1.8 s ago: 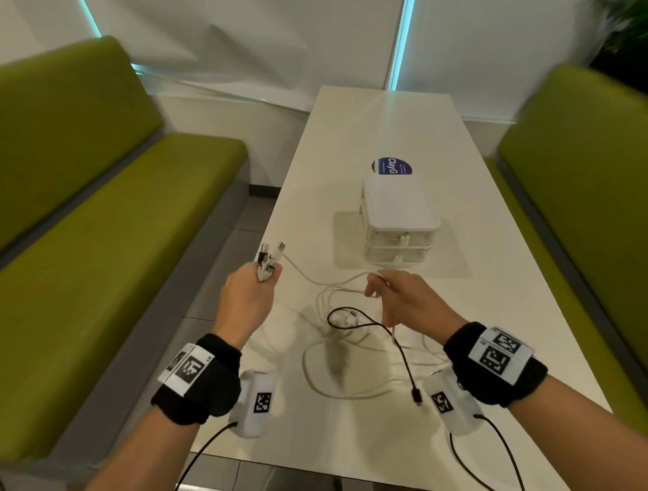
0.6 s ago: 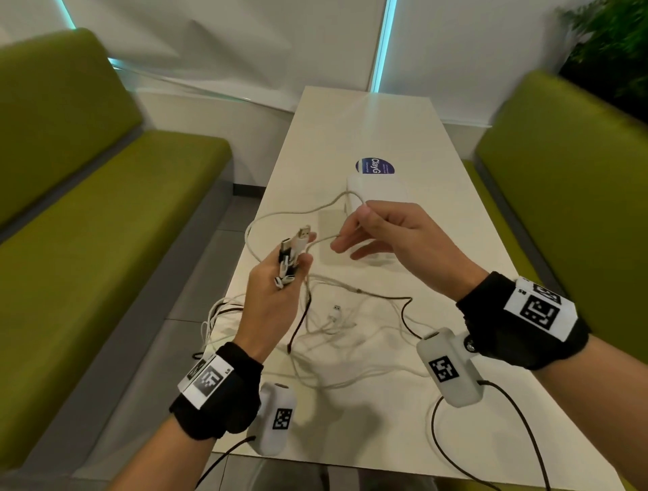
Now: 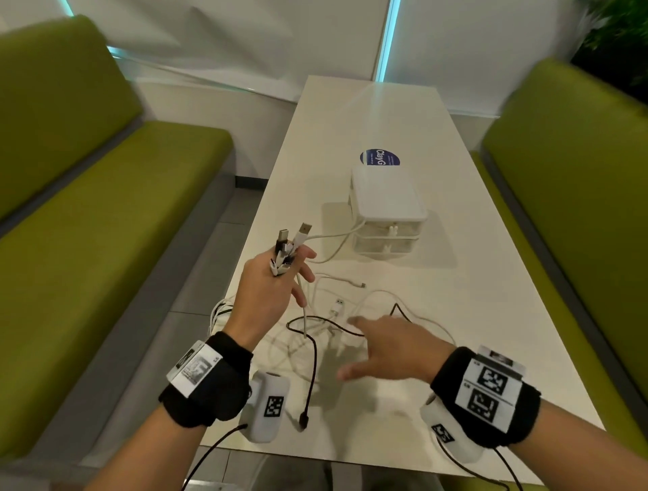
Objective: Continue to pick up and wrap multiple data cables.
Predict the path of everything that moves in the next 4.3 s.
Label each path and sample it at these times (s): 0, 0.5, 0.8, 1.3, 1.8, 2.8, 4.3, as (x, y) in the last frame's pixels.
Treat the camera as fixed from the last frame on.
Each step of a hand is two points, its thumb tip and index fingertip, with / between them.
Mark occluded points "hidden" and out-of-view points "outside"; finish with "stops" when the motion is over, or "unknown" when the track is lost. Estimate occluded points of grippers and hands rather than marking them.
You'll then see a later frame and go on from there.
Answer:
bundle of black and white data cables: (286, 255) (279, 257) (287, 267) (288, 267) (277, 264) (139, 238) (227, 275)
black data cable: (329, 322) (322, 302) (398, 301) (400, 296) (332, 311) (356, 293) (367, 290)
left hand: (301, 245)/(312, 258) (298, 247)/(309, 260) (306, 256)/(316, 270) (308, 255)/(317, 269) (295, 253)/(306, 265) (159, 228)/(175, 221) (263, 267)/(280, 262)
right hand: (334, 374)/(344, 316) (359, 311)/(350, 307) (404, 334)/(426, 349) (417, 376)/(439, 385) (353, 285)/(354, 285) (230, 279)/(238, 272) (267, 294)/(258, 295)

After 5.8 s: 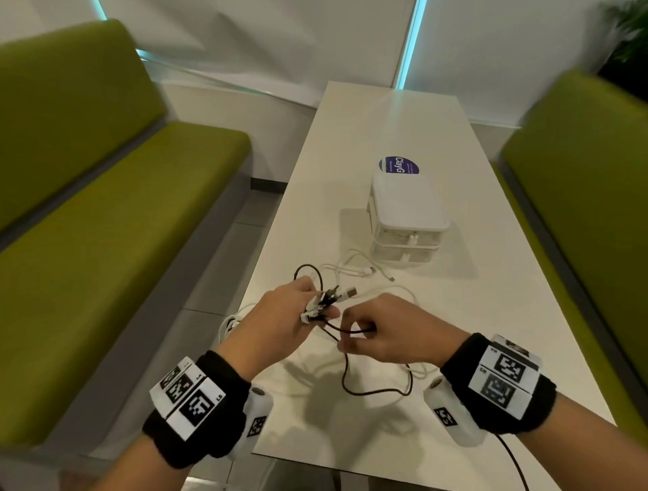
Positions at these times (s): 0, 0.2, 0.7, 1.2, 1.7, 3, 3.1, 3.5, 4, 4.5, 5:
bundle of black and white data cables: (319, 306) (294, 295) (108, 231) (77, 252) (163, 262) (136, 246) (137, 247) (137, 250) (98, 267) (162, 255) (194, 256)
black data cable: (349, 349) (344, 350) (265, 283) (245, 226) (293, 219) (288, 271) (294, 274) (254, 258) (172, 276) (218, 296) (231, 296)
white data cable: (380, 289) (380, 289) (380, 289) (380, 289) (380, 289) (380, 289) (380, 289) (380, 289) (380, 289) (380, 289) (258, 320)
left hand: (328, 311)/(338, 317) (299, 293)/(303, 303) (126, 213)/(143, 224) (97, 233)/(121, 241) (181, 250)/(197, 251) (156, 236)/(167, 236) (158, 237)/(169, 236) (156, 239)/(167, 237) (117, 249)/(138, 249) (179, 246)/(193, 257) (207, 247)/(220, 262)
right hand: (335, 343)/(346, 343) (321, 349)/(332, 344) (276, 293)/(293, 314) (235, 224)/(227, 262) (277, 246)/(282, 265) (336, 300)/(342, 308) (348, 287)/(348, 294) (275, 271)/(273, 260) (235, 311)/(225, 298) (366, 273)/(360, 258) (334, 288)/(327, 272)

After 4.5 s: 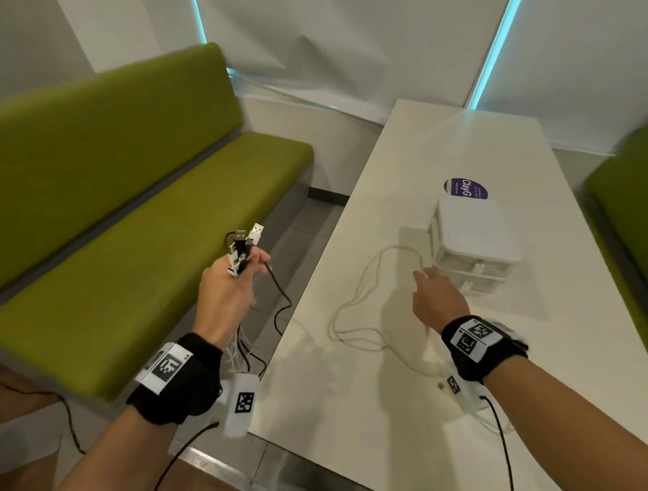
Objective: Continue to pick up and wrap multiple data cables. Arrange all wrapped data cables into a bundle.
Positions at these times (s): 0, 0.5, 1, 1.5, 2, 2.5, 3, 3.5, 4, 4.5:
bundle of black and white data cables: (241, 255) (266, 259) (246, 261) (194, 215) (174, 221) (143, 197) (60, 129) (33, 110) (57, 126) (71, 151)
white data cable: (359, 319) (331, 330) (249, 340) (152, 245) (31, 187) (17, 120) (20, 166) outside (83, 229) (53, 210)
left hand: (256, 248)/(266, 260) (279, 252)/(287, 267) (256, 256)/(265, 267) (207, 204)/(223, 217) (198, 222)/(196, 229) (169, 182)/(180, 209) (82, 101)/(114, 138) (60, 81)/(87, 119) (86, 94)/(107, 131) (98, 127)/(113, 156)
right hand: (423, 296)/(417, 280) (389, 307)/(383, 290) (305, 258)/(293, 253) (218, 204)/(216, 185) (167, 171)/(158, 153) (151, 250)/(160, 238) (159, 246)/(179, 219) (141, 211)/(143, 203) (270, 355)/(281, 342) (204, 288)/(216, 298)

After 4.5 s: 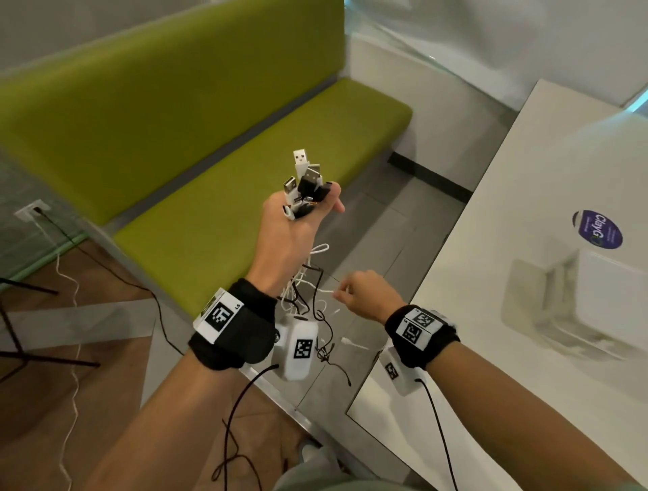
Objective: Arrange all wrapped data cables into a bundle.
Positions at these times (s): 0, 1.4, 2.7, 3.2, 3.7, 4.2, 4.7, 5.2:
bundle of black and white data cables: (306, 200) (347, 239) (380, 217) (399, 215) (367, 214) (373, 218) (419, 202) (413, 215)
left hand: (334, 183)/(338, 210) (383, 244)/(378, 226) (305, 279)/(314, 279) (380, 282)/(374, 306) (336, 284)/(314, 284) (313, 279)/(309, 285) (307, 305)/(297, 293) (430, 272)/(422, 233)
right hand: (334, 291)/(340, 300) (333, 246)/(321, 252) (359, 186)/(383, 224) (374, 185)/(407, 225) (347, 182)/(385, 218) (359, 174)/(390, 215) (395, 155)/(426, 207) (391, 183)/(409, 230)

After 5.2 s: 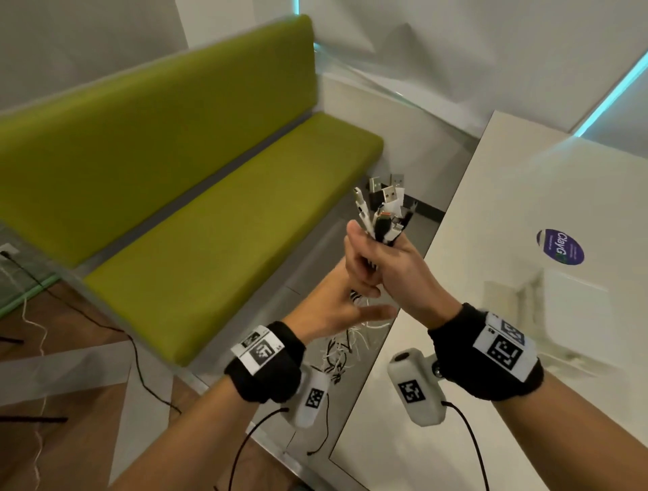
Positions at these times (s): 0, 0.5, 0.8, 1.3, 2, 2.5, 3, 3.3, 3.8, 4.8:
bundle of black and white data cables: (375, 253) (375, 261) (357, 279) (344, 340) (359, 292) (408, 279) (411, 269) (399, 275) (390, 242) (387, 260)
left hand: (397, 306)/(389, 266) (387, 309)/(382, 315) (358, 181)/(379, 163) (429, 251)/(384, 272) (350, 192)/(379, 183) (409, 317)/(383, 345) (383, 308)/(356, 335) (356, 313)/(340, 343) (417, 300)/(416, 277) (348, 304)/(340, 319)
right hand: (348, 226)/(368, 271) (348, 226)/(369, 276) (329, 248)/(353, 278) (344, 262)/(333, 275) (330, 259)/(345, 281) (391, 225)/(437, 264) (398, 202)/(449, 237) (377, 213)/(429, 247) (357, 201)/(404, 229) (363, 197)/(418, 227)

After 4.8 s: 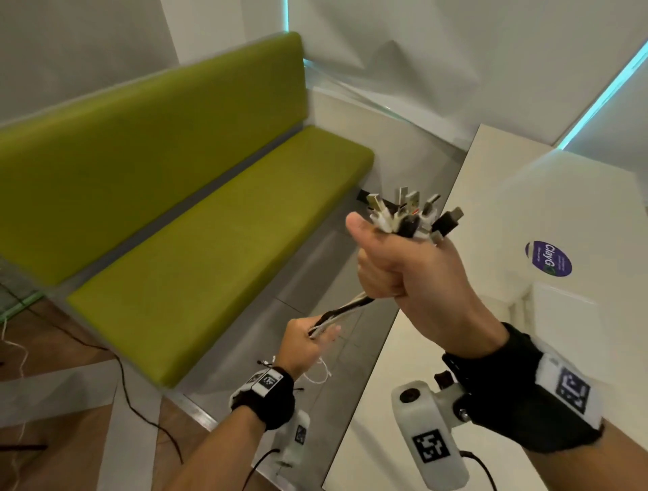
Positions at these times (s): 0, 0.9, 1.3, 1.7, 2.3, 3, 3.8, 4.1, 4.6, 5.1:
bundle of black and white data cables: (377, 283) (391, 284) (393, 280) (413, 271) (421, 278) (405, 280) (362, 285) (382, 276) (397, 290) (402, 305)
left hand: (339, 325)/(331, 340) (299, 360)/(290, 383) (290, 373)/(279, 384) (284, 382)/(287, 373) (271, 379)/(274, 387) (279, 344)/(281, 358) (288, 363)/(283, 333) (389, 332)/(392, 275) (409, 319)/(373, 338) (339, 338)/(325, 359)
right hand: (348, 228)/(404, 259) (368, 212)/(442, 253) (377, 205)/(445, 246) (405, 195)/(463, 232) (406, 200)/(454, 238) (387, 213)/(441, 254) (331, 243)/(384, 280) (343, 237)/(391, 263) (371, 240)/(416, 277) (390, 243)/(443, 287)

